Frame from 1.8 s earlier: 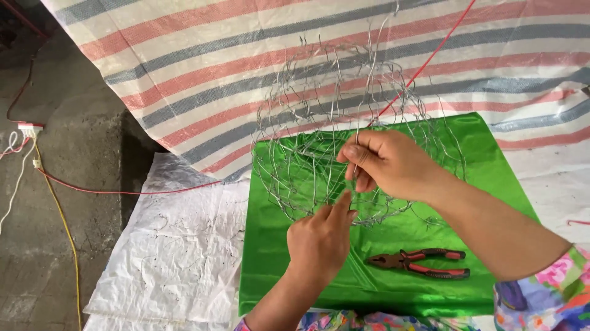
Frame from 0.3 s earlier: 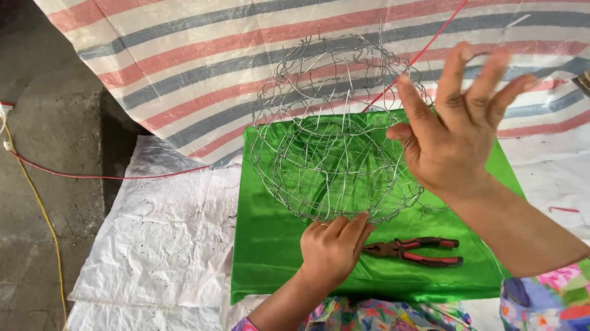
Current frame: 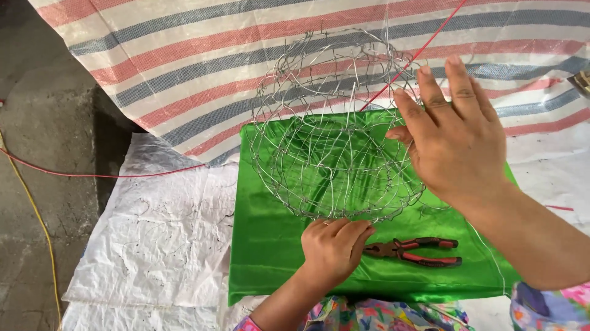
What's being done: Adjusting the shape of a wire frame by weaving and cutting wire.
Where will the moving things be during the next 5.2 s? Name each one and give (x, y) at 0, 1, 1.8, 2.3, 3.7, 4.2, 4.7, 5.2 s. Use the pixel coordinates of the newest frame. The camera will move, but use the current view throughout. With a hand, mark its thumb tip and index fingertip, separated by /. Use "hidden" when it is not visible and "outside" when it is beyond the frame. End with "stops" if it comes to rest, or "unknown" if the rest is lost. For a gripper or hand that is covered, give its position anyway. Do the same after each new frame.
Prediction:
round wire mesh frame: (341, 127) (354, 131) (357, 124) (359, 126) (356, 115) (360, 120) (362, 132) (362, 129)
thin silver wire strand: (404, 129) (376, 192) (389, 222) (371, 225) (367, 221) (377, 288) (395, 263) (389, 214)
left hand: (370, 224)/(365, 226) (362, 236)/(362, 235) (367, 229)/(366, 230) (369, 230)/(366, 229) (364, 212)/(360, 215) (362, 203)/(355, 224) (363, 227)/(362, 203) (358, 234)/(363, 226)
right hand: (392, 123)/(401, 92) (376, 196)/(368, 192) (410, 244)/(404, 224) (375, 235)/(366, 216) (369, 239)/(368, 223) (364, 270)/(361, 268) (384, 268)/(378, 278) (383, 221)/(377, 237)

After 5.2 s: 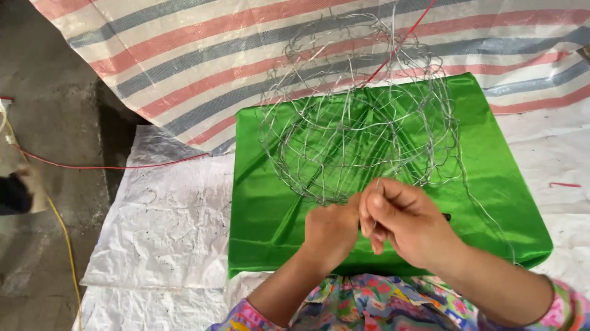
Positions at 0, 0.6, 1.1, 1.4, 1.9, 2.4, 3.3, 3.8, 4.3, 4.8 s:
round wire mesh frame: (355, 110) (356, 114) (351, 114) (354, 114) (349, 116) (353, 115) (354, 117) (354, 121) (352, 125) (348, 124)
thin silver wire strand: (378, 191) (360, 129) (362, 122) (359, 114) (360, 108) (363, 126) (353, 139) (365, 133) (363, 128) (387, 135)
left hand: (352, 215)/(357, 208) (383, 219)/(358, 216) (371, 199)/(357, 218) (367, 203)/(359, 213) (366, 203)/(375, 199) (359, 195)/(367, 167) (354, 215)/(347, 209) (370, 198)/(349, 165) (368, 195)/(352, 177) (368, 201)/(362, 196)
right hand: (371, 198)/(367, 215) (362, 100)/(355, 119) (361, 94)/(357, 113) (358, 93)/(355, 113) (354, 104)/(365, 111) (359, 131)/(365, 131) (351, 148)/(353, 138) (365, 127)/(355, 139) (361, 125)/(349, 133) (386, 119)/(390, 101)

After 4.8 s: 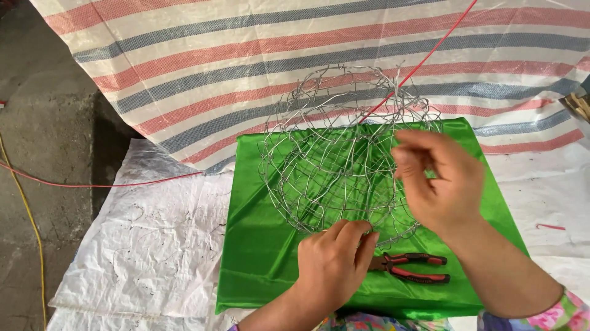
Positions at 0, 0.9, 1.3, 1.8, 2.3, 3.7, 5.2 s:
thin silver wire strand: (395, 170) (372, 177) (370, 196) (390, 214) (372, 221) (372, 230) (393, 273)
left hand: (371, 233)/(366, 228) (382, 247)/(370, 243) (389, 259)/(377, 255) (391, 259)/(386, 257) (385, 254)/(374, 247) (367, 232)/(364, 224) (365, 230)/(362, 221)
right hand: (395, 154)/(400, 138) (359, 149)/(364, 135) (350, 185)/(360, 157) (375, 203)/(379, 196) (369, 210)/(386, 220) (381, 254)/(371, 245) (377, 274)/(371, 263)

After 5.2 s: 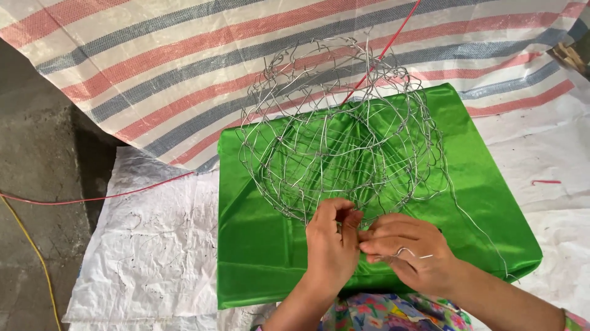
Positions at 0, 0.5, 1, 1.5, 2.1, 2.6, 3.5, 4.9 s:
round wire mesh frame: (339, 131) (339, 133) (339, 131) (340, 134) (338, 142) (332, 143) (332, 145) (337, 145)
thin silver wire strand: (387, 255) (390, 245) (388, 208) (348, 127) (356, 121) (352, 118) (359, 147) (356, 161)
left hand: (355, 214)/(351, 206) (362, 208)/(358, 188) (352, 204)/(362, 192) (356, 206)/(368, 208) (358, 196)/(362, 189) (357, 195)/(359, 193) (351, 186)/(344, 167) (365, 202)/(360, 198)
right hand: (371, 257)/(364, 248) (376, 255)/(374, 246) (378, 218)/(371, 214) (343, 120)/(346, 129) (357, 116)/(353, 110) (354, 119)/(347, 100) (366, 155)/(361, 127) (355, 155)/(352, 147)

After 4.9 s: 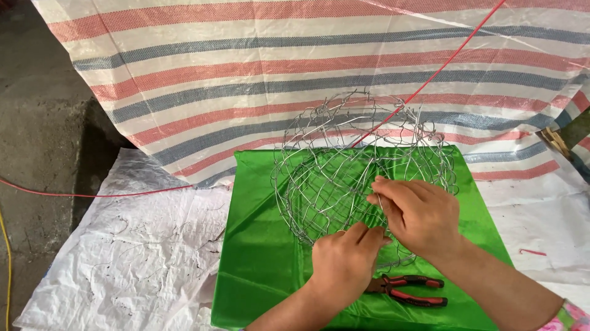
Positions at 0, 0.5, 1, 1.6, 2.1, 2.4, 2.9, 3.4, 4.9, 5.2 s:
thin silver wire strand: (379, 198) (378, 203) (374, 203) (375, 206) (373, 220) (370, 222) (374, 218) (396, 223) (381, 159) (382, 159)
left hand: (381, 238)/(377, 234) (379, 233)/(373, 224) (388, 239)/(375, 210) (370, 221)/(376, 219) (372, 238)/(384, 242) (370, 233)/(386, 236) (377, 228)/(377, 195) (377, 232)/(366, 188) (383, 189)/(360, 211) (383, 187)/(359, 207)
right hand: (378, 192)/(378, 184) (380, 198)/(379, 203) (377, 199)/(370, 197) (389, 206)/(380, 197) (391, 228)/(378, 217) (389, 228)/(376, 212) (386, 226)/(377, 221) (388, 215)/(384, 218) (378, 155)/(379, 170) (381, 155)/(380, 176)

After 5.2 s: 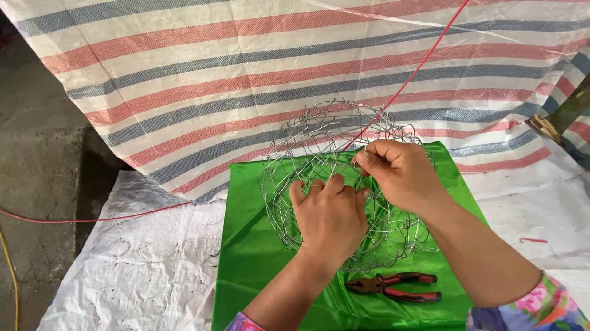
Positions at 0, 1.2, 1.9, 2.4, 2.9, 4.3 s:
left hand: (366, 183)/(347, 205) (368, 184)/(354, 170) (363, 168)/(350, 167) (364, 171)/(352, 170) (366, 173)/(353, 163) (261, 229)/(259, 209)
right hand: (361, 153)/(362, 173) (380, 164)/(375, 151) (379, 161)/(371, 149) (372, 154)/(365, 154) (376, 165)/(370, 152) (433, 213)/(436, 190)

